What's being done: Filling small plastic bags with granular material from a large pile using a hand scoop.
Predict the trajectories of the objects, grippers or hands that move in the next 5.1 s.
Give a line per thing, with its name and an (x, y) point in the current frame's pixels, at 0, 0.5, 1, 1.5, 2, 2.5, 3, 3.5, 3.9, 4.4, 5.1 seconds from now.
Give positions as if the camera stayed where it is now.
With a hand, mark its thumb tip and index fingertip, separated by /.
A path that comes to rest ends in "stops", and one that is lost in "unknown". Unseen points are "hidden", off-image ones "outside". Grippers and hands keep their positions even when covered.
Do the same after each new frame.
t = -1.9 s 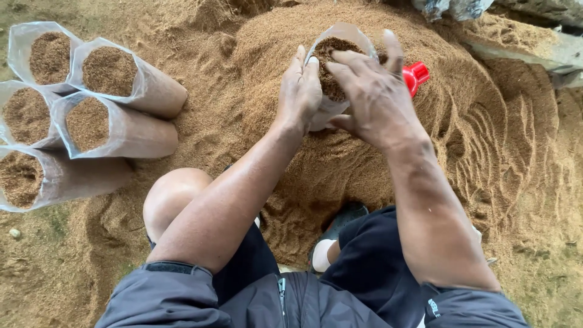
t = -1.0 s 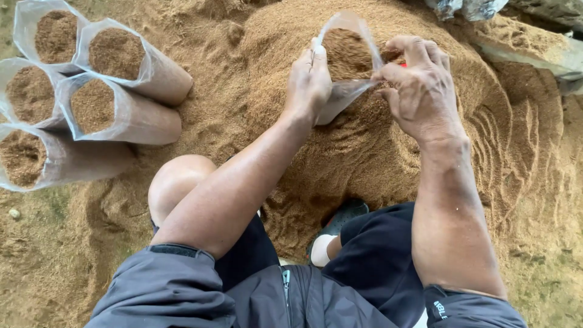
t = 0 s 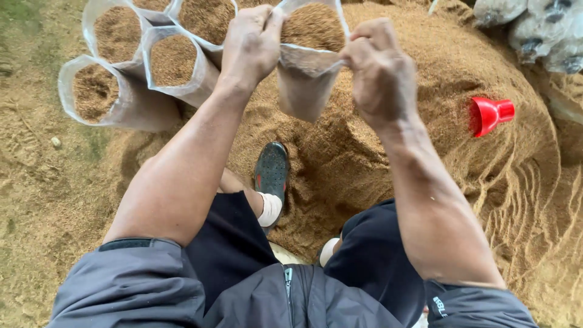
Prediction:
clear plastic bag full of sawdust: (310, 55) (268, 55) (270, 54) (267, 57) (268, 54) (268, 37) stops
left hand: (277, 12)/(280, 36) (232, 36)/(236, 42) (238, 34)/(223, 18) (233, 29)/(230, 25) (238, 35)/(229, 24) (322, 60)/(311, 45) (292, 99)/(291, 89) (302, 99)/(301, 93) (319, 130)/(322, 113) (395, 113)/(390, 126) (353, 105)/(358, 111)
right hand: (347, 38)/(351, 55) (294, 51)/(299, 67) (303, 70)/(293, 44) (296, 59)/(293, 72) (311, 60)/(305, 24) (410, 80)/(445, 24) (502, 156)/(529, 125) (522, 176)/(545, 149) (507, 193)/(528, 162) (503, 212)/(523, 183) (487, 213)/(500, 185)

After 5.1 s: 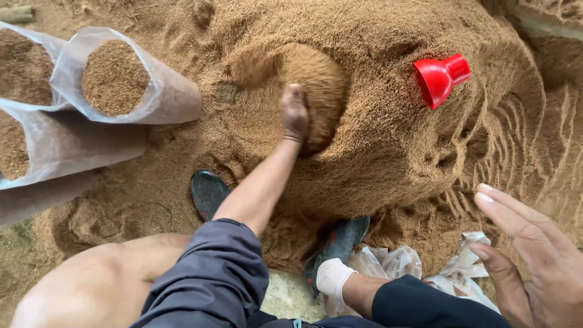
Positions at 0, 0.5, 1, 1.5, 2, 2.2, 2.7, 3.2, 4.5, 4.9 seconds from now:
left hand: (304, 90)/(312, 95) (263, 100)/(265, 92) (263, 116)/(265, 100) (344, 99)/(355, 93) (409, 102)/(391, 74) (407, 116)/(395, 91) (383, 107)/(376, 61) (309, 74)/(308, 78) (351, 139)/(359, 90) (367, 159)/(383, 111)
right hand: (473, 245)/(486, 204) (491, 262)/(507, 214) (492, 269)/(507, 220) (494, 277)/(502, 219) (510, 275)/(524, 221) (501, 270)/(517, 211) (518, 270)/(542, 215) (538, 264)/(568, 217) (375, 253)/(392, 241) (382, 274)/(392, 267)

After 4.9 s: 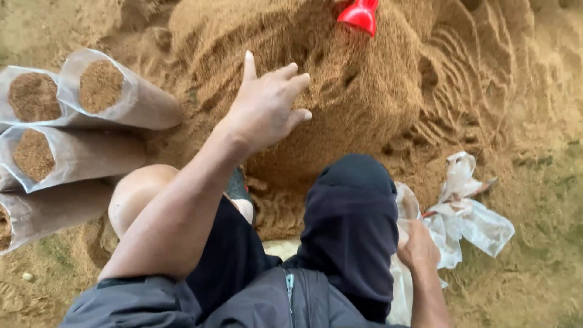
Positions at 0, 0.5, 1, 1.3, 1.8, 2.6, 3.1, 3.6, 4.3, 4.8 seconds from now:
crumpled clear plastic bag: (404, 239) (413, 247) (425, 255) (509, 151) (325, 48) (320, 44) (313, 63) (316, 69) (324, 77) (339, 58)
left hand: (307, 115)/(306, 76) (319, 128)/(318, 88) (324, 112)/(315, 95) (345, 109)/(340, 73) outside/(313, 12) (300, 29)/(307, 32) (291, 65)/(302, 68) (277, 39)/(290, 39) (274, 43)/(291, 46) (345, 73)/(309, 49)
right hand: (398, 235)/(407, 227) (401, 253)/(408, 242) (445, 232)/(442, 237) (515, 155)/(512, 153) (337, 103)/(331, 88) (338, 29)/(341, 35) (374, 10)/(360, 22) (333, 40)/(328, 48) (368, 50)/(370, 37) (362, 41)/(367, 48)

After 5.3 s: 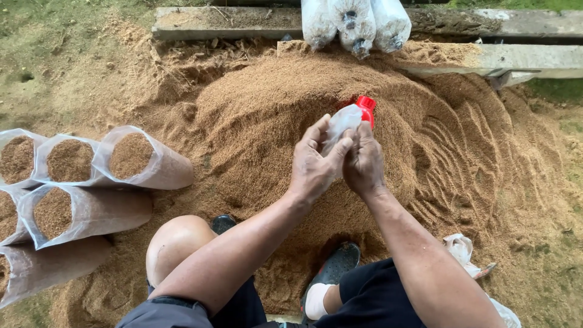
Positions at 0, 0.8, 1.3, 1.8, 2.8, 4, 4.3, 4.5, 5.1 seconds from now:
crumpled clear plastic bag: (342, 130) (333, 142) (333, 144) (320, 138) (336, 141) (331, 130) (337, 125) (343, 128) (335, 121)
red plastic funnel scoop: (364, 109) (364, 109) (364, 109) (364, 109) (364, 109) (364, 109) (364, 109) (364, 111) (399, 123)
left hand: (349, 140)/(328, 118) (318, 126)/(318, 128) (301, 116)/(302, 121) (305, 118)/(306, 123) (323, 149)/(324, 147) (308, 137)/(319, 119) (318, 125)/(326, 120) (311, 130)/(326, 117) (311, 141)/(309, 108)
right hand: (350, 131)/(347, 139) (350, 120)/(347, 135) (350, 121)/(341, 129) (322, 142)/(319, 145) (336, 124)/(328, 131) (336, 143)/(333, 141) (378, 125)/(380, 84) (378, 136)/(371, 102) (398, 141)/(412, 120)

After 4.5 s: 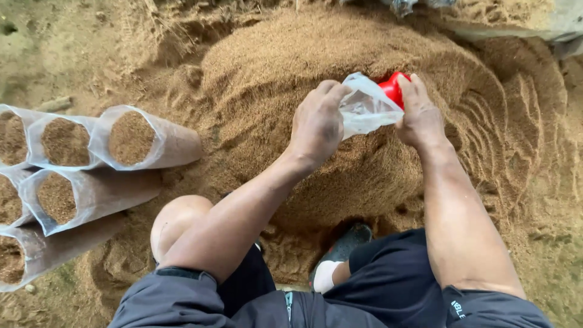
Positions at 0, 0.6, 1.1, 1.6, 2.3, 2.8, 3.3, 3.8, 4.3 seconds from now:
crumpled clear plastic bag: (366, 107) (359, 97) (363, 94) (369, 97) (351, 98) (365, 85) (366, 84) (364, 93) (359, 107)
red plastic funnel scoop: (394, 89) (429, 104) (411, 118) (448, 84) (378, 85) (424, 138) (398, 138) (439, 96) (380, 93)
left hand: (331, 106)/(349, 91) (330, 118)/(331, 80) (331, 110)/(341, 77) (337, 113)/(347, 72) (355, 104)/(349, 59) (340, 103)/(352, 98) (337, 99)/(345, 90) (333, 107)/(344, 71) (351, 108)/(372, 71)
right hand: (402, 115)/(399, 75) (421, 120)/(441, 98) (411, 122)/(418, 112) (449, 90)/(445, 79) (373, 101)/(386, 74) (426, 145)/(437, 131) (402, 138)/(397, 136) (450, 97)/(431, 91) (377, 107)/(402, 77)

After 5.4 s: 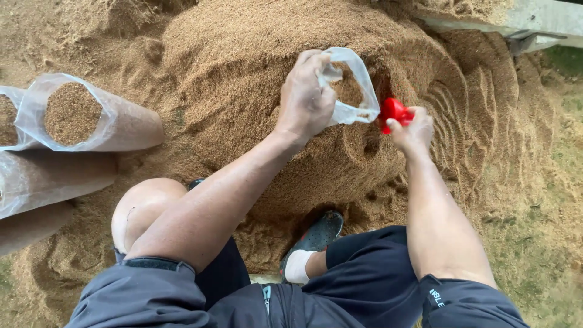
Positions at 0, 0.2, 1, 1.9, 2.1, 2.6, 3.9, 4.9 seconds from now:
crumpled clear plastic bag: (348, 87) (346, 94) (350, 84) (342, 82) (351, 81) (352, 84) (339, 102) (342, 99)
red plastic funnel scoop: (394, 115) (381, 116) (429, 77) (376, 67) (424, 58) (434, 129) stops
left hand: (323, 84)/(332, 59) (330, 89)/(343, 70) (327, 75)/(338, 44) (324, 84)/(339, 55) (322, 79)/(338, 75) (323, 85)/(338, 78) (388, 225)/(375, 229) (361, 247)/(350, 249)
right hand: (391, 125)/(402, 115) (368, 125)/(380, 115) (432, 82)/(420, 70) (355, 85)/(392, 57) (404, 74)/(449, 54) (391, 89)/(392, 112) (373, 87)/(377, 100) (379, 85)/(385, 97)

